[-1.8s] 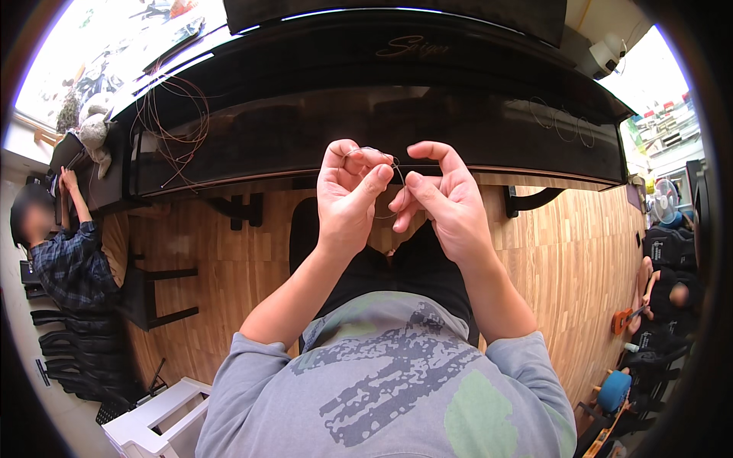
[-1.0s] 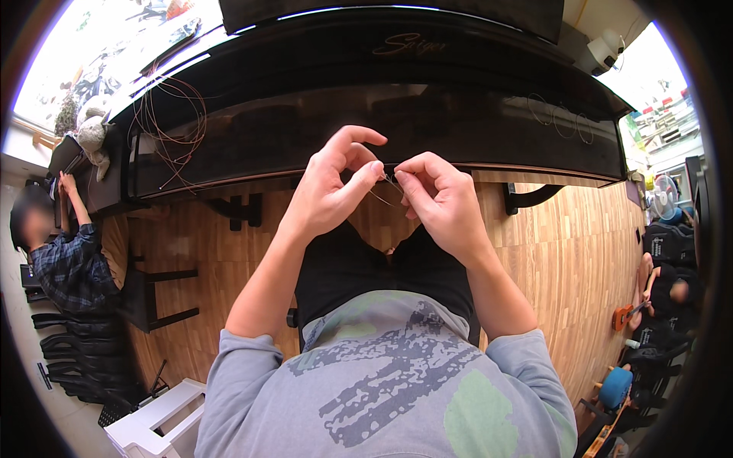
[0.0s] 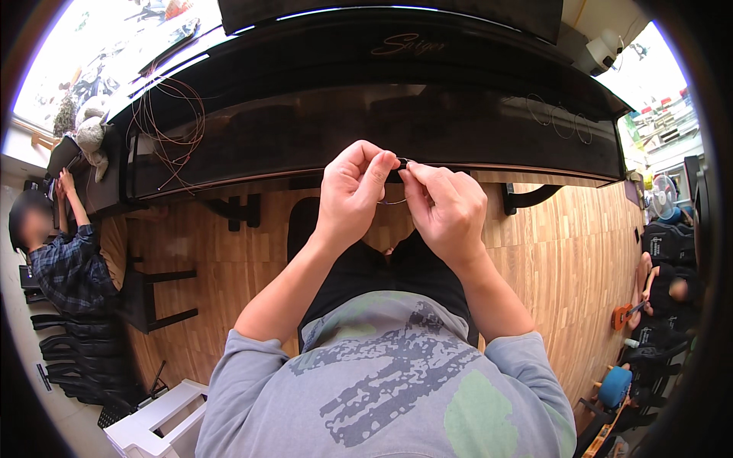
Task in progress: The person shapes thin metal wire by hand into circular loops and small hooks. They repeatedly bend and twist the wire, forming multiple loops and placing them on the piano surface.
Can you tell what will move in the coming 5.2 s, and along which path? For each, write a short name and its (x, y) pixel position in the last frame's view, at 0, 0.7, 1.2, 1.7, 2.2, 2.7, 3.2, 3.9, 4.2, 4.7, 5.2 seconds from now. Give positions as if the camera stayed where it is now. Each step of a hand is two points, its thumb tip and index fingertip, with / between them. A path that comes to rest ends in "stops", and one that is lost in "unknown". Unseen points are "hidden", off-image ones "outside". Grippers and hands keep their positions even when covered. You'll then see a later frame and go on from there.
small coiled silver wire loop: (396, 181) (405, 183) (404, 184) (399, 162) (430, 108) (479, 100) (509, 100) (468, 105) stops
long silver wire with ball end: hidden hidden hidden hidden hidden hidden hidden hidden hidden (200, 100) (183, 117)
left hand: (388, 155)/(391, 169) (394, 163)/(396, 174) (400, 158)/(403, 159) (393, 130)/(396, 139) (365, 109)/(365, 105) (364, 121)/(364, 121) (373, 128)/(371, 126) (384, 129)/(372, 132) (292, 107)/(301, 104) (226, 93)/(223, 84) (248, 170)/(240, 174)
right hand: (409, 176)/(415, 170) (421, 164)/(429, 159) (417, 168)/(423, 161) (420, 150)/(414, 151) (451, 113)/(445, 117) (508, 101)/(508, 100) (490, 119)/(504, 107) (397, 120)/(404, 125) (402, 123)/(409, 133) (305, 139)/(312, 142) (210, 138)/(212, 138)

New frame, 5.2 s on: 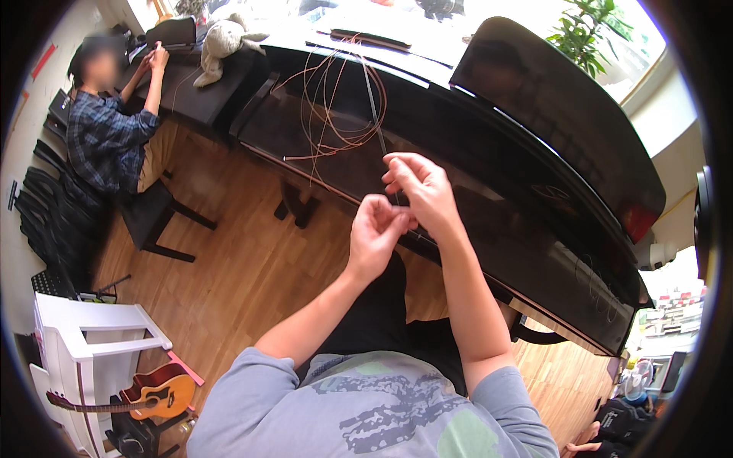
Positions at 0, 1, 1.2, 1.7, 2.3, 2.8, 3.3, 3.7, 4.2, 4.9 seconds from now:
long silver wire with ball end: (376, 120) (386, 154) (404, 171) (451, 164) (482, 179) (394, 190) (397, 200) (386, 221) (484, 209) (507, 353)
left hand: (402, 214)/(392, 212) (392, 191)/(402, 211) (408, 222)/(416, 243) (407, 97)/(400, 93) (413, 41)/(406, 33) (393, 50)/(394, 42) (391, 55)/(397, 42) (397, 53)/(400, 46) (390, 62)/(398, 45) (448, 183)/(446, 181)
right hand: (393, 163)/(387, 161) (421, 301)/(420, 295) (433, 273)/(432, 264) (470, 255)/(453, 267) (518, 285)/(507, 309) (423, 307)/(423, 324) (412, 320)/(416, 329) (379, 323)/(387, 330) (522, 392)/(485, 402) (579, 387)/(543, 391)

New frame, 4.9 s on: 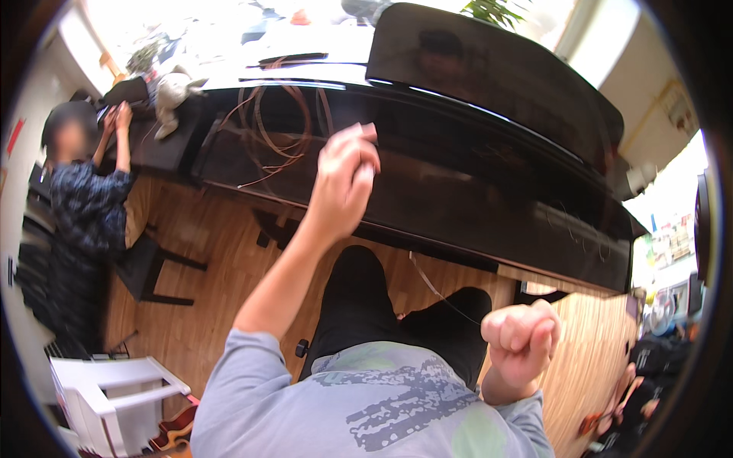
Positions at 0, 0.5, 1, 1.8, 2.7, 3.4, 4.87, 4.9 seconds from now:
long silver wire with ball end: (458, 309) (448, 274) (448, 287) (474, 258) hidden (511, 251) (494, 231) (494, 227)
left hand: (369, 166)/(368, 166) (378, 295)/(391, 279) (437, 336)/(426, 320) (432, 260)/(428, 254) (415, 258)/(426, 245) (493, 248)/(496, 238) (486, 242)/(486, 238) (483, 239)/(485, 235)
right hand: (554, 329)/(516, 343) (483, 316)/(474, 327) (473, 316)/(467, 321) (511, 299)/(487, 303) (459, 292)/(458, 287) (533, 220)/(537, 210) (518, 210)/(503, 203) (526, 206)/(509, 199)

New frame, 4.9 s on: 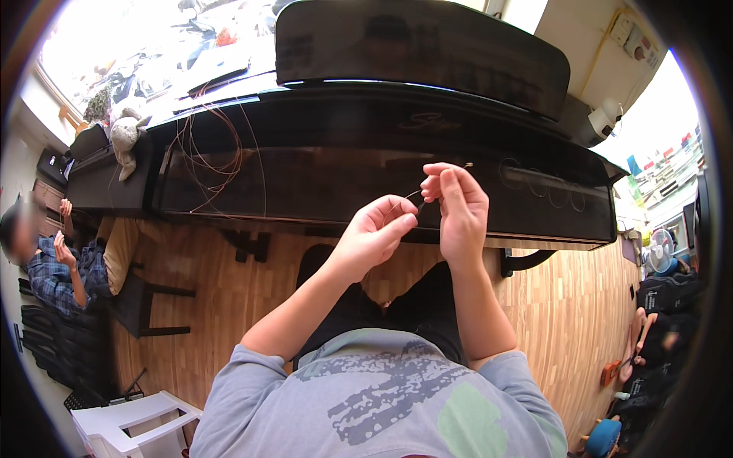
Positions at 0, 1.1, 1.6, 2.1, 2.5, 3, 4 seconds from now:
long silver wire with ball end: (419, 200) hidden hidden (373, 193) (380, 202) (389, 240) (407, 227)
left hand: (411, 215)/(415, 211) (420, 229)/(427, 230) (418, 228)/(431, 229) (387, 206)/(408, 221) (388, 207)/(405, 217) (382, 214)/(381, 206) (368, 207)/(383, 203)
right hand: (449, 171)/(429, 167) (458, 182)/(435, 174) (463, 173)/(440, 161) (409, 183)/(397, 188) (409, 189)/(398, 187) (441, 204)/(435, 170) (440, 198)/(425, 215)

